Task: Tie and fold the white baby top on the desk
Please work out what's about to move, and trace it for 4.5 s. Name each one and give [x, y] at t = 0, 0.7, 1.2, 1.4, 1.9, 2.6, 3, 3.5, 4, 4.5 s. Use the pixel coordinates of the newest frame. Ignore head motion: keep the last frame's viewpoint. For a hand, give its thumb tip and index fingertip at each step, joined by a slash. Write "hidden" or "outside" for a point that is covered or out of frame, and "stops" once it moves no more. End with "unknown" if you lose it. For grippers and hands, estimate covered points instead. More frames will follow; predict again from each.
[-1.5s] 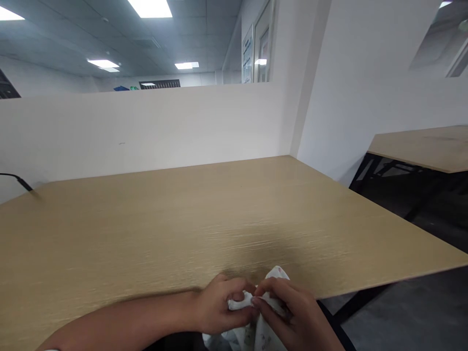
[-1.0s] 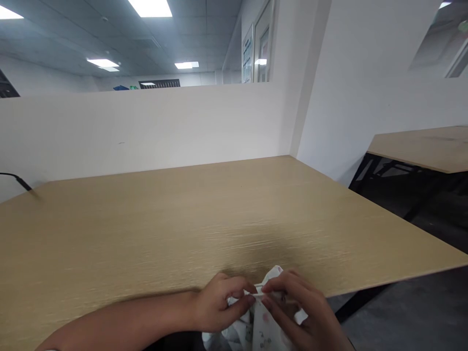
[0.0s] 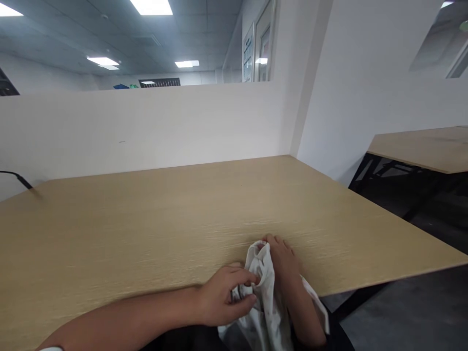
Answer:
white patterned baby top: [265, 304] [244, 271] [236, 215] [229, 201] [226, 249] [216, 244] [215, 244] stops
left hand: [255, 300]/[260, 288] [229, 257]/[232, 245] [193, 188]/[198, 194] [174, 181]/[177, 188] [185, 191]/[175, 196] [186, 215]/[185, 205] [207, 223]/[213, 221] [206, 221]/[206, 223] [209, 220]/[207, 219] [209, 221]/[209, 220]
right hand: [265, 247]/[263, 245] [259, 207]/[260, 207] [280, 181]/[279, 188] [275, 182]/[281, 183] [239, 185]/[248, 184] [241, 205]/[244, 197] [220, 224]/[213, 224] [214, 217]/[212, 219] [212, 220]/[209, 219] [211, 220]/[212, 223]

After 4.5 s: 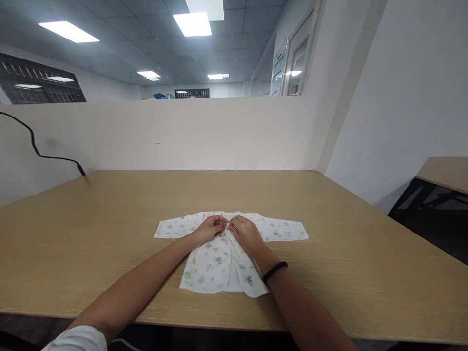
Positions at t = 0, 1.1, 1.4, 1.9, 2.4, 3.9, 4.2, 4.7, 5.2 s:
right hand: [230, 227]/[230, 229] [233, 229]/[230, 231] [233, 229]/[229, 232] [234, 230]/[228, 230] [230, 232]/[229, 231] [232, 227]/[230, 229] [231, 227]/[230, 229] [233, 228]/[230, 228] [240, 230]/[228, 226]

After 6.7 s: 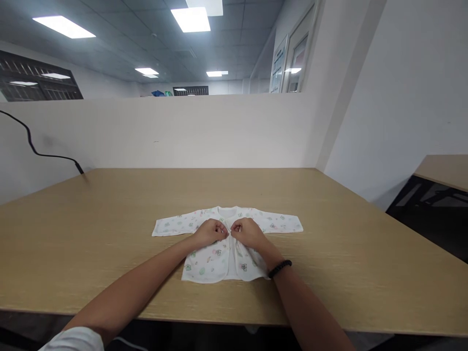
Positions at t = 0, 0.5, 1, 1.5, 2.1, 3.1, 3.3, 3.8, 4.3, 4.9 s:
left hand: [227, 237]/[227, 237] [226, 236]/[225, 238] [226, 236]/[224, 234] [226, 238]/[229, 233] [227, 245]/[226, 243] [231, 250]/[227, 251] [231, 250]/[226, 251] [231, 248]/[225, 250] [225, 247]/[226, 247] [225, 248]/[226, 248]
right hand: [235, 234]/[231, 235] [232, 236]/[230, 235] [234, 234]/[230, 235] [233, 236]/[234, 237] [236, 244]/[238, 242] [239, 247]/[235, 247] stops

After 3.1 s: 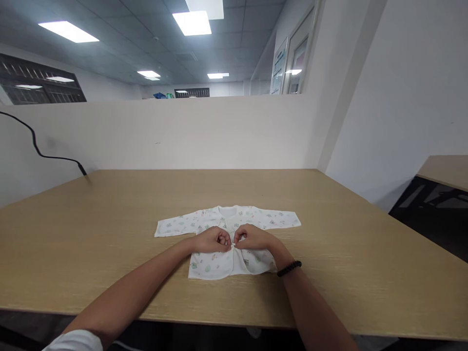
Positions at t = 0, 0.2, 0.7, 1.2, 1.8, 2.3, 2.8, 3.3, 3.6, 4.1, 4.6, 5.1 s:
left hand: [232, 251]/[228, 252] [233, 251]/[228, 252] [233, 249]/[227, 251] [226, 248]/[228, 248] [227, 249]/[227, 249] [230, 247]/[231, 242] [230, 244]/[235, 238] [229, 244]/[237, 228] [229, 241]/[235, 225] [230, 244]/[235, 227] [229, 237]/[230, 216] [213, 217]/[209, 206]
right hand: [240, 248]/[236, 248] [239, 246]/[236, 249] [238, 250]/[234, 248] [236, 249]/[234, 246] [237, 248]/[234, 246] [236, 248]/[236, 246] [237, 272]/[243, 258] [236, 260]/[236, 259] [232, 264]/[231, 263] [233, 260]/[231, 258] [231, 237]/[230, 229] [257, 219]/[263, 210]

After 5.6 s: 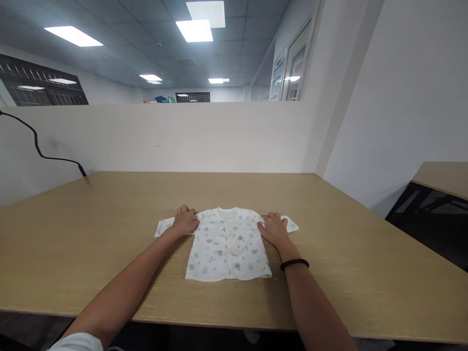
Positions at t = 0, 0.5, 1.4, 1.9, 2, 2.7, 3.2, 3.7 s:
white patterned baby top: [229, 244] [229, 224] [238, 225] [238, 229] [236, 228] stops
left hand: [196, 222]/[196, 218] [199, 205]/[201, 207] [208, 222]/[197, 223] [230, 244]/[232, 224] [229, 246]/[228, 227] unknown
right hand: [261, 222]/[263, 219] [261, 207]/[264, 209] [285, 216]/[293, 205] [244, 229]/[249, 221] [243, 230]/[247, 220] [290, 229]/[301, 231] [261, 212]/[262, 201] [259, 207]/[257, 202]

